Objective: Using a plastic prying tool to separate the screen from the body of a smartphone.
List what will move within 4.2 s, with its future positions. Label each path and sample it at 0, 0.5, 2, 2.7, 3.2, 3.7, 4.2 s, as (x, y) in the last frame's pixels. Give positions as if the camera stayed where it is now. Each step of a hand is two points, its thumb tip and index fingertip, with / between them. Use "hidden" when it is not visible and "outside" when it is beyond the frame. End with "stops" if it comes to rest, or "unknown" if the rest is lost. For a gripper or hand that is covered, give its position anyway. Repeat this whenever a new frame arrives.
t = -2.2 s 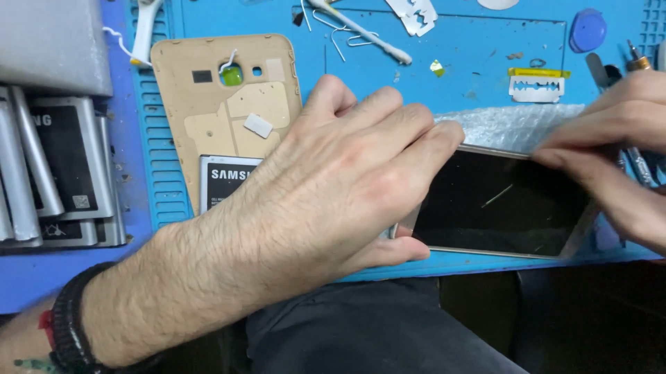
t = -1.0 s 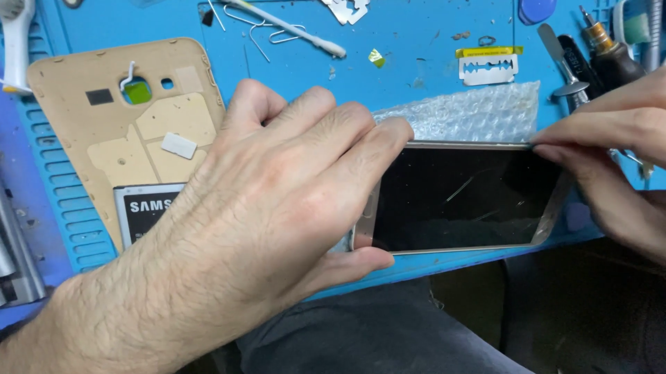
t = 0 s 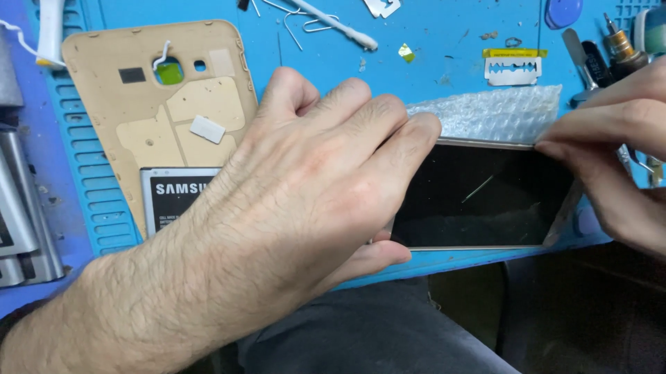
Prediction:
gold smartphone with cracked screen: (483, 194) (478, 194) (462, 198) (470, 200) (470, 194) (494, 194) (503, 203)
blue plastic pry pick: hidden hidden hidden hidden hidden (565, 149) (588, 200)
left hand: (399, 265)/(410, 136) (396, 264)/(400, 145) (387, 260)/(395, 140) (397, 259)/(394, 147) (395, 254)/(389, 154) (413, 263)/(428, 127) (407, 217)/(435, 156)
right hand: (552, 160)/(541, 123) (531, 151)/(525, 126) (479, 140)/(480, 128) (511, 147)/(504, 139) (561, 135)/(559, 122) (562, 171)/(562, 131) (604, 223)/(599, 181)

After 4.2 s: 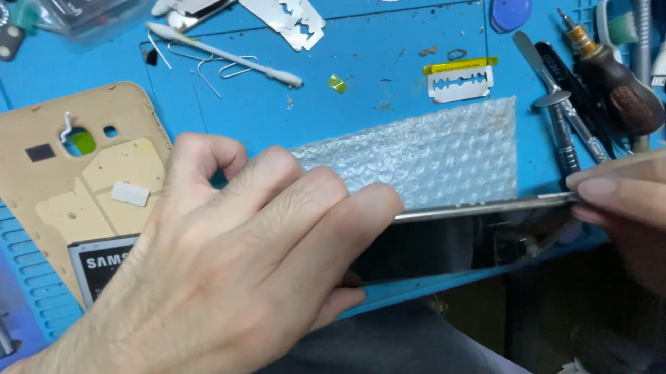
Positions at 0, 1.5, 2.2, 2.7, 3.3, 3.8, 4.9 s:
gold smartphone with cracked screen: (453, 240) (469, 253) (425, 254) (450, 250) (431, 250) (427, 254) (425, 252)
blue plastic pry pick: (575, 199) (574, 220) (516, 208) (579, 184) (518, 178) (552, 174) (566, 168)
left hand: (360, 255)/(374, 196) (361, 276)/(377, 251) (338, 283)/(363, 256) (342, 289)/(365, 241) (336, 290)/(356, 235) (341, 286)/(362, 230) (343, 288)/(361, 222)
right hand: (595, 223)/(585, 180) (576, 267)/(585, 202) (535, 231)/(526, 203) (605, 229)/(582, 180) (545, 211)/(517, 169) (560, 201)/(518, 151) (586, 193)/(562, 172)

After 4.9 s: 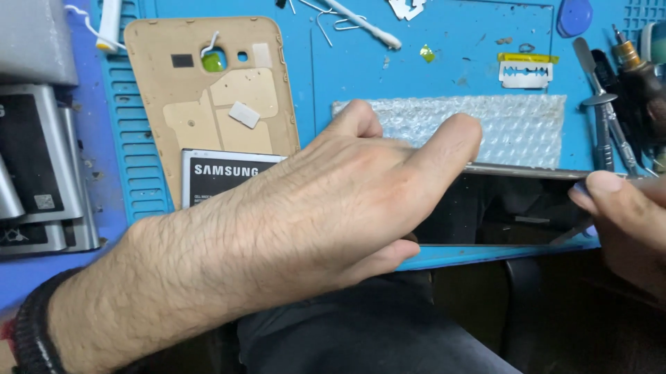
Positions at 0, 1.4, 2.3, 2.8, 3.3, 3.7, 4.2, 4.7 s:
blue plastic pry pick: (581, 188) (584, 183) (562, 177) (534, 177) (524, 174) (517, 171) (535, 171) (487, 170)
left hand: (404, 243)/(451, 172) (403, 251)/(445, 181) (400, 247)/(442, 176) (409, 248)/(442, 176) (412, 248)/(440, 172) (409, 245)/(438, 174) (409, 249)/(432, 174) (411, 245)/(438, 175)
right hand: (598, 212)/(576, 192) (579, 165)/(558, 158) (581, 193)/(566, 165) (560, 187)/(536, 154) unknown

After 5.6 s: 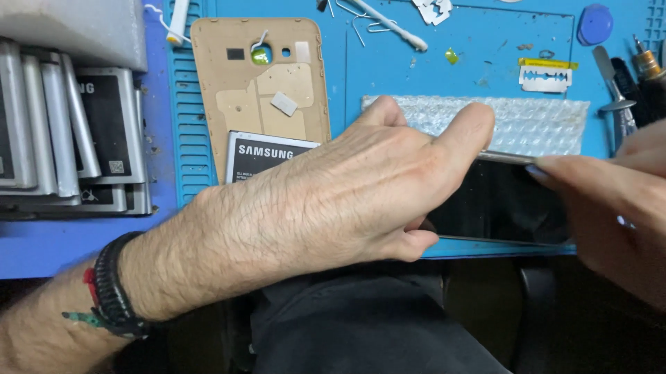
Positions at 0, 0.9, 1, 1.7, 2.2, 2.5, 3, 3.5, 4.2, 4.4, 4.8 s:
blue plastic pry pick: (535, 171) (489, 161) (505, 169) (563, 167) (523, 163) (494, 163) (518, 167) (541, 164) (490, 164) (575, 169) (517, 159)
right hand: (563, 187)/(546, 156) (512, 170)/(498, 139) (528, 170)/(511, 144) (592, 201)/(562, 160) (549, 176)/(526, 156) (518, 172)/(500, 142) (543, 177)/(532, 153) (569, 178)/(552, 152) (516, 173)/(491, 141) (607, 195)/(571, 161) (546, 158)/(521, 147)

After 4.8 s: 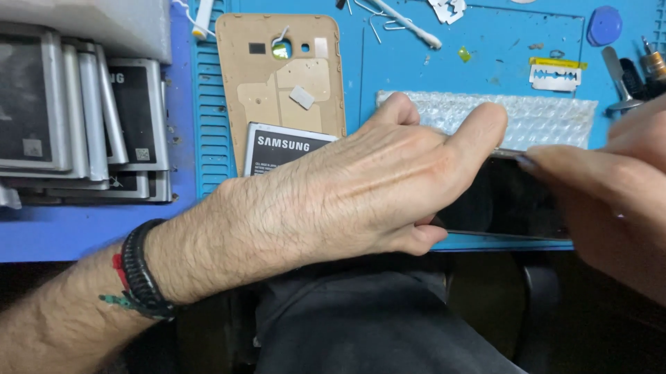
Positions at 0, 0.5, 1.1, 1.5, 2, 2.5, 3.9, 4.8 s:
gold smartphone with cracked screen: (517, 194) (520, 197) (537, 200) (570, 198) (566, 180) (564, 180) (547, 188) (579, 183)
blue plastic pry pick: (526, 162) (508, 164) (532, 161) (583, 148) (567, 139) (563, 139) (572, 155) hidden
left hand: (434, 229)/(468, 166) (444, 222)/(480, 170) (449, 232)/(480, 179) (470, 234)/(526, 131) (486, 229)/(546, 63) (487, 232)/(545, 65) (462, 237)/(498, 156) (488, 242)/(559, 125)
right hand: (554, 162)/(530, 151) (533, 152)/(530, 143) (555, 167)/(550, 143) (592, 155)/(585, 141) (560, 147)/(557, 135) (559, 147)/(557, 131) (586, 179)/(587, 140) (598, 217)/(589, 222)

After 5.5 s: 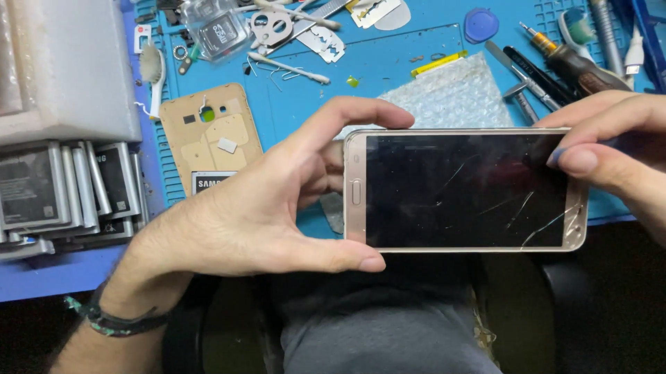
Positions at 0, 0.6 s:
blue plastic pry pick: (556, 158) (568, 171)
left hand: (380, 266)/(405, 125) (368, 255)/(396, 126)
right hand: (565, 156)/(562, 154) (576, 169)/(561, 170)

